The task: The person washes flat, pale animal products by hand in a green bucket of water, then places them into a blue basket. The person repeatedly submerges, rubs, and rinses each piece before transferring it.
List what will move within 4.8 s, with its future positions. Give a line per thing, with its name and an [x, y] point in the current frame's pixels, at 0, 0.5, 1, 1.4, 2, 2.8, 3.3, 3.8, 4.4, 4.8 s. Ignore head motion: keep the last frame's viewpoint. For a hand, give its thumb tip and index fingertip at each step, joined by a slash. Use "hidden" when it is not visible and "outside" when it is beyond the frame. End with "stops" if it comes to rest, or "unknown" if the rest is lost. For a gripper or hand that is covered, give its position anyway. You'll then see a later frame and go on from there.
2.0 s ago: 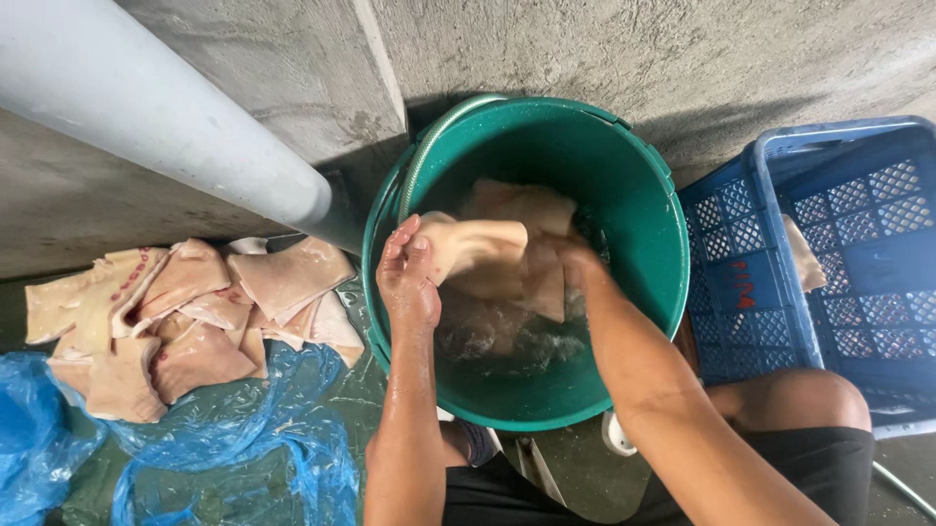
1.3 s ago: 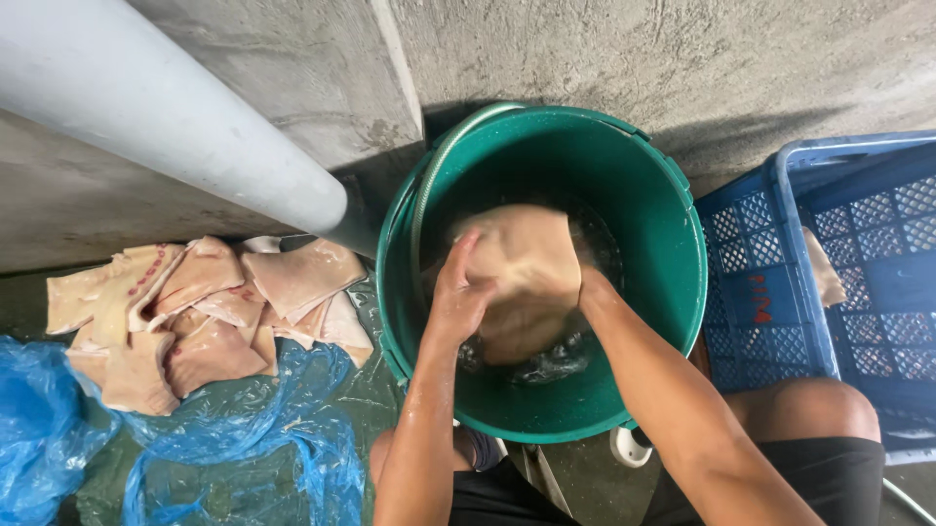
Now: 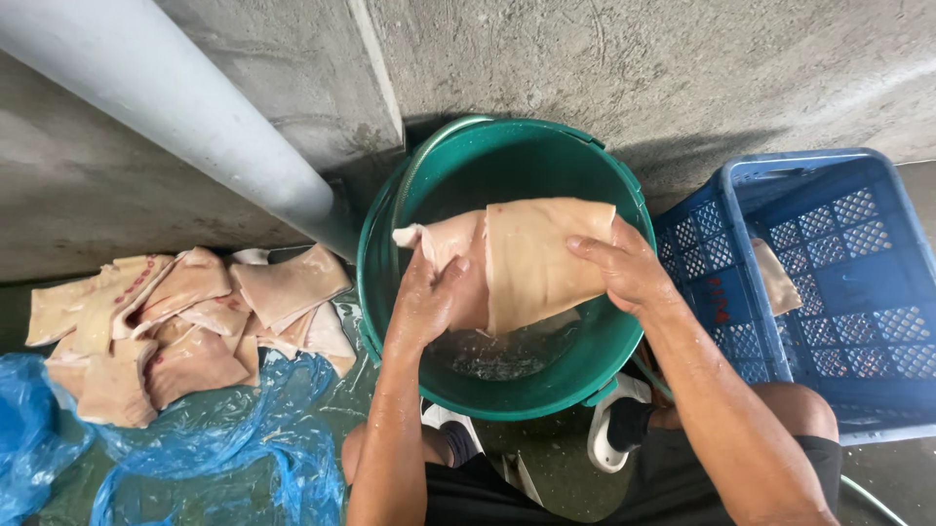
pink pork skin piece with white fatty edge: [450, 263] [453, 246] [476, 244] [604, 208] [778, 254] [746, 333] [743, 320] [743, 320] hidden hidden
broad tan pork skin piece: [547, 260] [563, 245] [608, 245] [885, 214] outside [783, 395] [806, 374] stops
pale square pork skin piece: hidden hidden hidden [462, 283] [462, 283] [462, 283] [462, 283] [462, 283] [462, 283] [476, 304]
left hand: [460, 266]/[440, 228] [475, 259]/[448, 213] [505, 260]/[488, 221] [678, 225]/[673, 170] [847, 261]/[853, 242] [780, 379]/[801, 328] [824, 368]/[846, 308] [751, 271]/[761, 197] [471, 316]/[450, 276] [458, 292]/[430, 281]
right hand: [569, 247]/[561, 214] [587, 233]/[574, 196] [623, 236]/[616, 200] [834, 249]/[844, 205] [920, 346]/[935, 335] [776, 408]/[814, 424] [796, 367]/[843, 376] [759, 254]/[801, 227] [506, 300]/[512, 265] [485, 312]/[494, 280]

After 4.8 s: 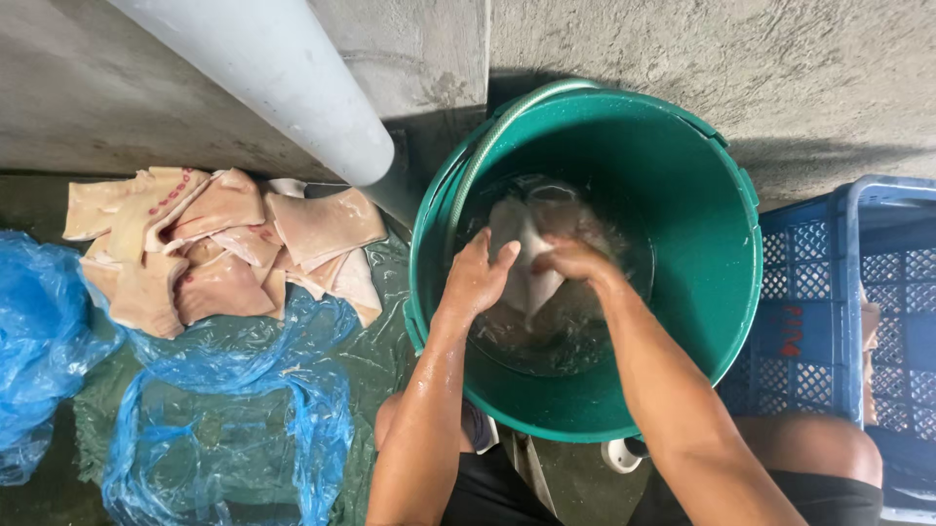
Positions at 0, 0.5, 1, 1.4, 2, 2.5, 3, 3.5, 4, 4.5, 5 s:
pale square pork skin piece: [522, 260] [537, 264] [544, 306] [550, 300] [553, 307] [551, 249] [548, 172] [646, 132] [875, 151] outside outside
large pinkish pork skin piece: hidden hidden [538, 246] [586, 198] [560, 219] [547, 276] [586, 210] [661, 198] [848, 238] outside outside
left hand: [515, 244]/[483, 227] [513, 282]/[487, 278] [554, 297]/[537, 299] [523, 270]/[496, 269] [527, 266]/[507, 268] [526, 256]/[504, 252] [568, 205]/[558, 178] [620, 196]/[605, 168] [797, 209]/[800, 163] outside outside
right hand: [532, 270]/[545, 238] [557, 288]/[559, 274] [539, 238]/[551, 219] [628, 194]/[625, 189] [582, 225]/[584, 202] [571, 259]/[565, 254] [603, 228]/[601, 215] [670, 227]/[671, 210] [854, 270]/[867, 250] outside outside

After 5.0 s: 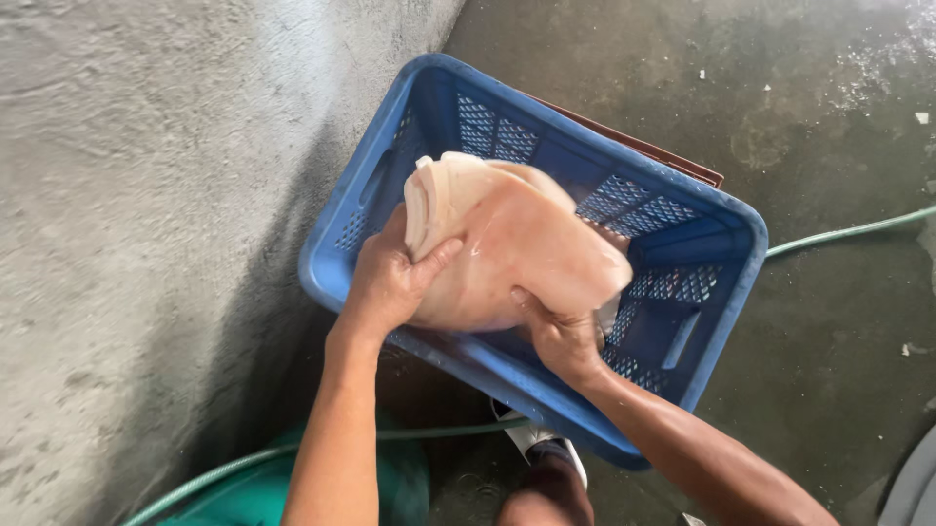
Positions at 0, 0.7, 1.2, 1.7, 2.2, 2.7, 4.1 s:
large pinkish pork skin piece: [515, 248] [475, 231] [440, 259] stops
left hand: [459, 240]/[436, 198] [464, 244]/[413, 179] [457, 282]/[379, 214] outside outside outside outside
right hand: [518, 295]/[517, 277] [499, 244]/[534, 214] [462, 265]/[484, 208] outside/[163, 490] outside/[273, 499] outside outside

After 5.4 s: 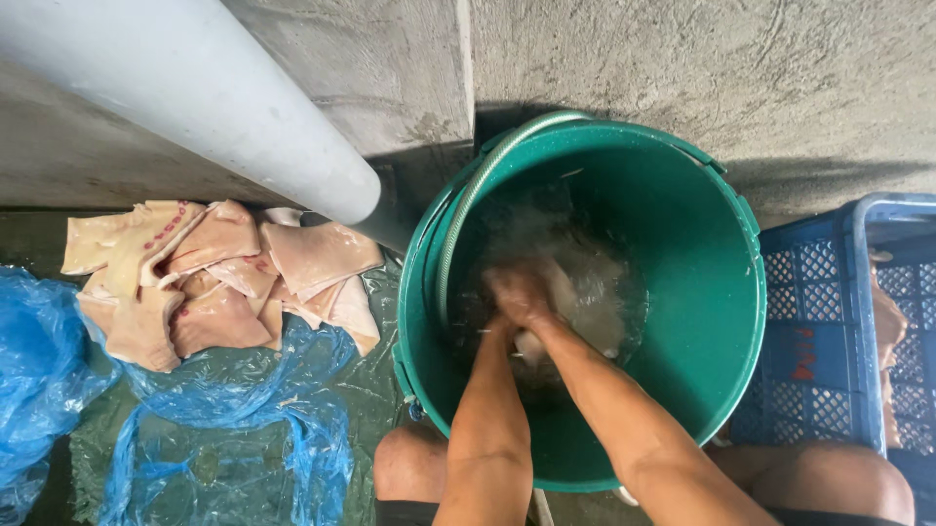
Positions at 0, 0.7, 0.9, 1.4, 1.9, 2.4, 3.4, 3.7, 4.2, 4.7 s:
cream pork skin piece with small red stamp: [544, 300] [531, 280] [530, 284] [526, 272] [546, 284] [544, 234] [455, 236] [452, 238] [498, 257] [489, 237]
pork skin piece with long red number stamp: hidden hidden hidden hidden hidden [548, 355] [523, 326] [545, 286] [562, 328] [513, 350]
left hand: [515, 289]/[529, 290] [502, 256]/[523, 269] [522, 277]/[545, 291] [521, 273]/[528, 280] [538, 271]/[538, 264] [520, 249]/[525, 234] [447, 261]/[434, 246] [447, 263]/[437, 247] [486, 277]/[480, 254] [481, 261]/[475, 242]
right hand: [507, 283]/[511, 276] [550, 271]/[542, 272] [563, 245]/[539, 252] [534, 268]/[528, 273] [560, 271]/[557, 272] [581, 243]/[575, 176] [519, 310]/[523, 299] [559, 282]/[568, 241] [569, 258]/[580, 248] [497, 306]/[499, 305]

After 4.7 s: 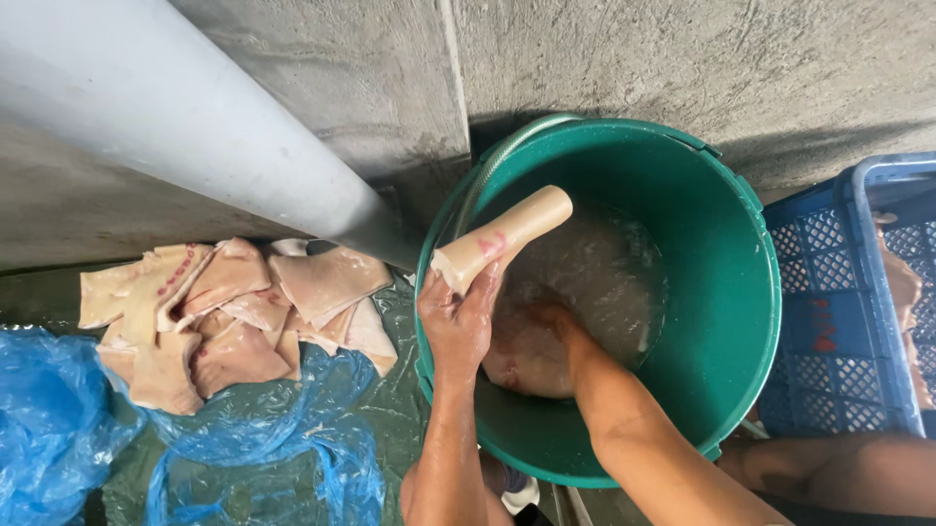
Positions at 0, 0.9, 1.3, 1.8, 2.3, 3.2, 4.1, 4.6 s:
cream pork skin piece with small red stamp: [500, 240] [512, 239] [515, 237] [556, 247] [573, 247] [582, 248] [592, 248] [623, 268]
pork skin piece with long red number stamp: [529, 351] [617, 317] [587, 283] [606, 287] [616, 284] [626, 283] [637, 283] [667, 316]
left hand: [495, 264]/[487, 246] [499, 266]/[496, 250] [539, 299]/[539, 254] [579, 303]/[569, 256] [594, 300]/[588, 260] [604, 297]/[595, 259] [615, 297]/[611, 256] [628, 329]/[637, 280]
right hand: [510, 309]/[511, 307] [693, 263]/[667, 231] [671, 226]/[664, 215] [632, 301]/[656, 234] [646, 298]/[676, 252] [653, 301]/[686, 255] [663, 299]/[699, 255] [705, 343]/[745, 318]

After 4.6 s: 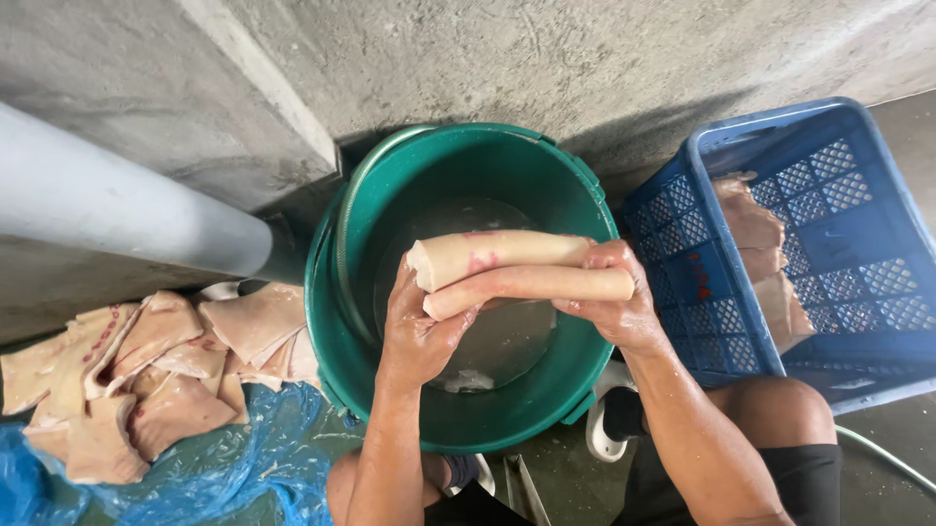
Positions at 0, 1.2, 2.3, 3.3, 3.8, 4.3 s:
cream pork skin piece with small red stamp: [494, 251] outside [766, 305] stops
pork skin piece with long red number stamp: [526, 286] outside [798, 383] [786, 334] stops
left hand: [477, 303]/[466, 258] outside [807, 406]/[846, 343] [697, 296]/[719, 211] [442, 312]/[417, 261] [416, 336]/[397, 282]
right hand: [562, 305]/[590, 276] outside [815, 399]/[876, 379] [715, 290]/[780, 224] [475, 286]/[491, 222] [506, 310]/[523, 280]

